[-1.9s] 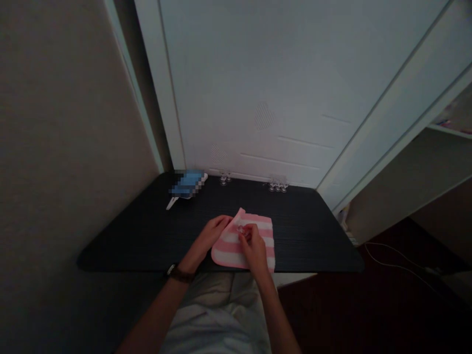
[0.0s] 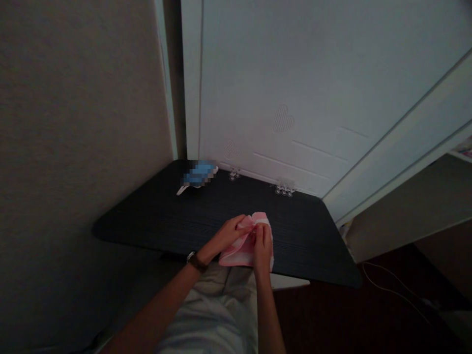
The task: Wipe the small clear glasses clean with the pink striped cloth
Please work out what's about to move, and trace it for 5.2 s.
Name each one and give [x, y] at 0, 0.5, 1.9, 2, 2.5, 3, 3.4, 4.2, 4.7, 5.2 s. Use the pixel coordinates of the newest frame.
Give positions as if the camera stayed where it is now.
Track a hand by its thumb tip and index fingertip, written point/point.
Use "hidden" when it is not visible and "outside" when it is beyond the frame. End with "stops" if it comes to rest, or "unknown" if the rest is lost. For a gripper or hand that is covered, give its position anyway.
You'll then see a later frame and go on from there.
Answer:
pink striped cloth: [246, 242] [244, 238] [236, 209] [235, 207] [228, 208] [224, 205] [222, 219] [216, 225] stops
small clear stemmed glass: [253, 226] [253, 223] [246, 195] [246, 194] [244, 194] [242, 199] [244, 204] stops
left hand: [252, 229]/[250, 228] [243, 223]/[244, 219] [237, 193]/[242, 186] [236, 191]/[241, 184] [226, 187]/[232, 182] [218, 186]/[226, 174] [232, 194]/[238, 184] [233, 199]/[232, 197] [234, 203]/[234, 198] [231, 203]/[230, 195]
right hand: [260, 228]/[254, 230] [258, 229]/[258, 226] [249, 199]/[250, 198] [249, 196]/[251, 195] [246, 198]/[248, 197] [245, 207]/[246, 208] [254, 210]/[252, 207] [258, 218]/[264, 198] [263, 210]/[261, 207] [261, 217]/[262, 201]

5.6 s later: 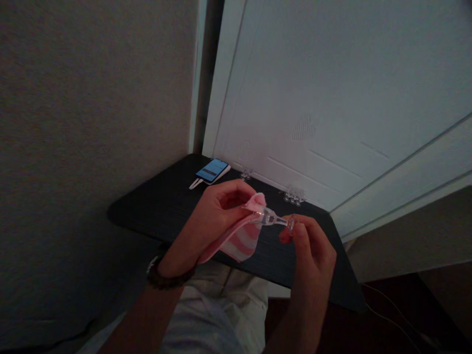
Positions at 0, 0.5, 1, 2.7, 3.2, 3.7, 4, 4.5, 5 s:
pink striped cloth: [240, 234] [236, 237] [238, 227] [241, 224] [238, 222] [248, 235] [246, 228] [246, 219] [248, 219]
small clear stemmed glass: [271, 218] [269, 217] [266, 213] [268, 203] [260, 202] [266, 208] [280, 209] [275, 211] [275, 211]
left hand: [261, 210]/[260, 205] [262, 208]/[259, 204] [257, 200]/[256, 195] [247, 188]/[259, 183] [258, 204]/[258, 186] [265, 206]/[266, 184] [253, 191]/[256, 179] [253, 190]/[259, 182] [250, 189]/[264, 191]
right hand: [295, 222]/[285, 225] [293, 222]/[285, 224] [278, 224]/[277, 210] [257, 218]/[262, 219] [253, 222]/[256, 220] [257, 230]/[264, 230] [278, 228]/[277, 230] stops

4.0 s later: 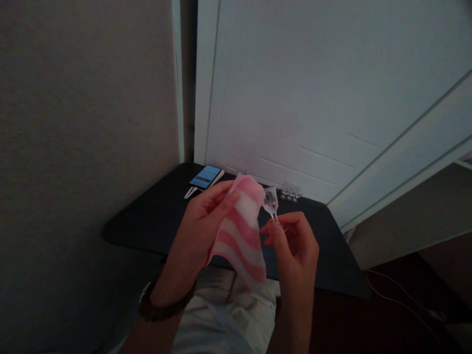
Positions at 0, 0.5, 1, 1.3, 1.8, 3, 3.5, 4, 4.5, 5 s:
pink striped cloth: [240, 230] [240, 221] [241, 220] [233, 236] [242, 247] [240, 224] [235, 225] [228, 233] [248, 233] [251, 230]
small clear stemmed glass: [272, 207] [267, 210] [267, 209] [264, 214] [271, 213] [271, 210] [264, 214] [256, 206] [270, 209] [272, 211]
left hand: [243, 193]/[246, 180] [242, 192]/[249, 183] [240, 191]/[254, 191] [250, 204]/[251, 184] [245, 206]/[247, 203] [248, 204]/[260, 201] [247, 197]/[251, 198] [243, 195]/[253, 191] [257, 202]/[264, 188] [263, 206]/[269, 189]
right hand: [272, 225]/[272, 228] [269, 227]/[272, 233] [271, 227]/[271, 230] [268, 234]/[270, 236] [279, 234]/[278, 237] [280, 233]/[280, 237] [268, 235]/[272, 235] [258, 231]/[264, 230] [271, 229]/[276, 230] [271, 232]/[276, 233]

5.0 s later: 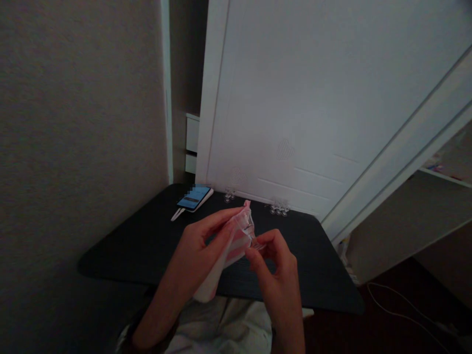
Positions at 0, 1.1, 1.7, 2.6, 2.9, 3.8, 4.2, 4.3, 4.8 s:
pink striped cloth: [227, 251] [225, 251] [232, 248] [232, 257] [231, 254] [242, 252] [241, 250] [240, 252] [247, 258]
small clear stemmed glass: [249, 230] [248, 229] [250, 231] [251, 238] [256, 230] [263, 232] [262, 236] [262, 237] [269, 241]
left hand: [238, 226]/[245, 209] [238, 224]/[245, 209] [241, 220]/[246, 209] [245, 225]/[250, 214] [245, 224]/[248, 208] [253, 225]/[251, 211] [249, 225]/[250, 212] [249, 226]/[250, 214] [254, 232]/[257, 219]
right hand: [248, 251]/[253, 251] [248, 251]/[253, 251] [246, 248]/[251, 248] [246, 251]/[251, 254] [259, 245]/[259, 251] [266, 249]/[266, 253] [261, 252]/[265, 255] [260, 254]/[264, 256] [272, 253]/[272, 262]

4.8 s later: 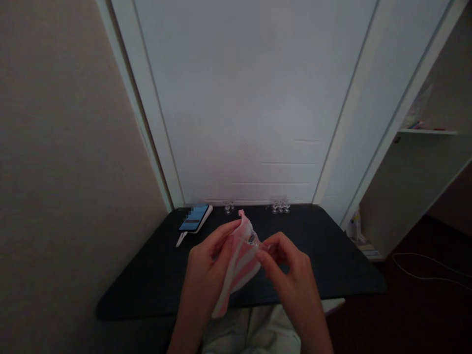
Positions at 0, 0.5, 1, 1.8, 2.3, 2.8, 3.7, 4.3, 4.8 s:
pink striped cloth: [237, 262] [234, 259] [242, 261] [237, 268] [234, 269] [229, 281] [237, 260] [233, 250] [238, 256]
small clear stemmed glass: [254, 241] [252, 242] [257, 239] [269, 232] [257, 251] [250, 250] [258, 261] [246, 248] [253, 251]
left hand: [238, 236]/[242, 224] [234, 241]/[235, 222] [239, 243]/[242, 224] [233, 243]/[232, 221] [233, 244]/[233, 228] [242, 256]/[235, 225] [267, 266]/[263, 239] [248, 256]/[240, 226] [258, 262]/[258, 225]
right hand: [257, 251]/[261, 259] [257, 262]/[258, 263] [265, 254]/[263, 256] [281, 251]/[277, 251] [278, 255]/[269, 262] [268, 270]/[263, 255] [259, 253]/[258, 244] [263, 250]/[259, 239] [266, 247]/[261, 237]

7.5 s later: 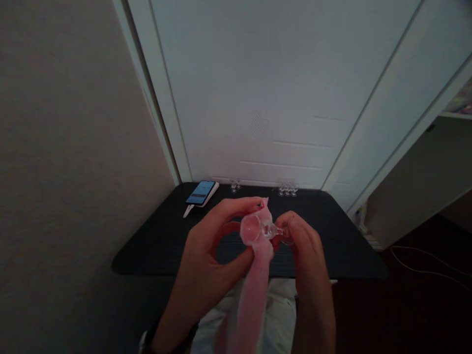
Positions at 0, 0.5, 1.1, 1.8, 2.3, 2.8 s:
pink striped cloth: [254, 271] [254, 269] [255, 286] [245, 278] [239, 286] [254, 268]
small clear stemmed glass: [266, 230] [263, 228] [266, 252] [265, 240] [252, 253] [240, 234]
left hand: [259, 241]/[260, 203] [259, 244]/[258, 207] [262, 258]/[272, 225] [255, 247]/[267, 223] [256, 255]/[260, 239] [251, 244]/[246, 223]
right hand: [287, 219]/[278, 237] [281, 235]/[276, 217] [263, 288]/[267, 261] [273, 244]/[270, 232] [262, 248]/[260, 231] [293, 232]/[292, 231]

